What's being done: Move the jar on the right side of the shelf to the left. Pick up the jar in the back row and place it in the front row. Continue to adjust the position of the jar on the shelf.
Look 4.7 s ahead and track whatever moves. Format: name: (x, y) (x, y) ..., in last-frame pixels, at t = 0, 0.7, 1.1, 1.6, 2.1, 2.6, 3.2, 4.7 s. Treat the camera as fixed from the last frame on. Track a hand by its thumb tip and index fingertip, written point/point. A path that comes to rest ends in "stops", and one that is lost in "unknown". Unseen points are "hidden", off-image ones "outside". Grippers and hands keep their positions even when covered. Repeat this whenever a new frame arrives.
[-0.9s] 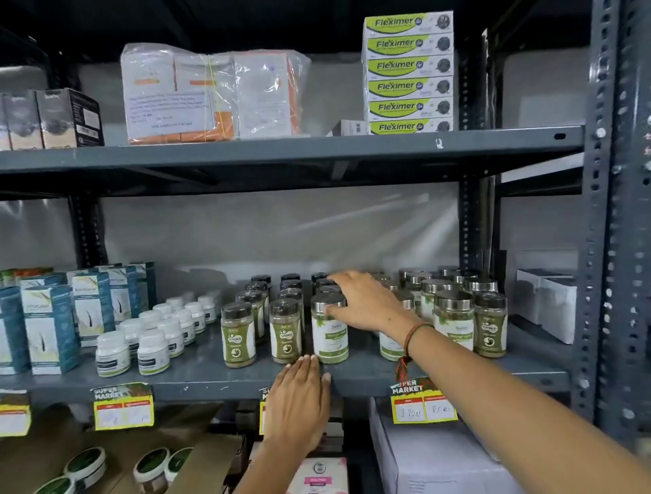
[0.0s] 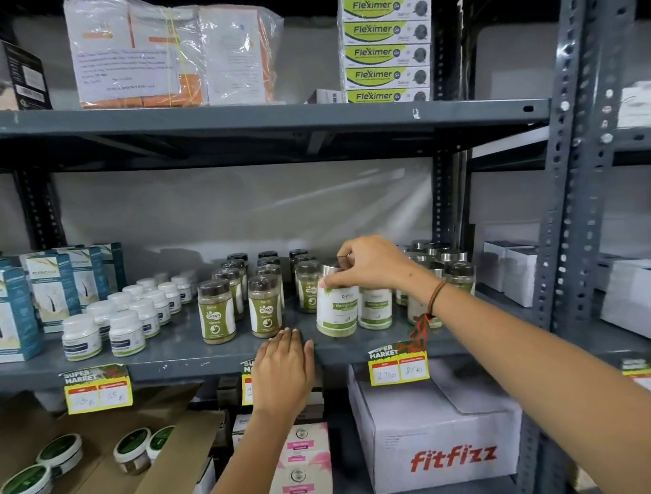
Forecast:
silver-lidded jar with white and green label: (337, 304) (517, 294) (509, 297) (503, 294) stops
dark-lidded jar with olive green label: (460, 282) (460, 282) (460, 282) (460, 282) (461, 293) (451, 233) (321, 279) (315, 301)
right hand: (318, 281)/(346, 271) (479, 274)/(526, 268) (475, 278)/(513, 272) (460, 254)/(491, 239) (454, 289)/(455, 262) (442, 241)/(447, 214) (318, 279)/(317, 254) (466, 261)/(480, 249)

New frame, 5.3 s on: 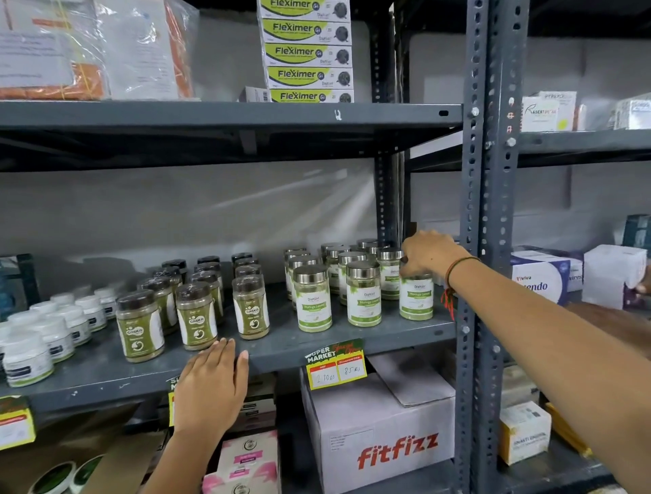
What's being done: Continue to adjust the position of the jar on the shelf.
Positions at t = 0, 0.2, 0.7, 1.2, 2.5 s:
right hand: (403, 273)/(415, 262) (392, 274)/(405, 261) (382, 266)/(392, 250) (355, 288)/(355, 259) (238, 300)/(245, 271)

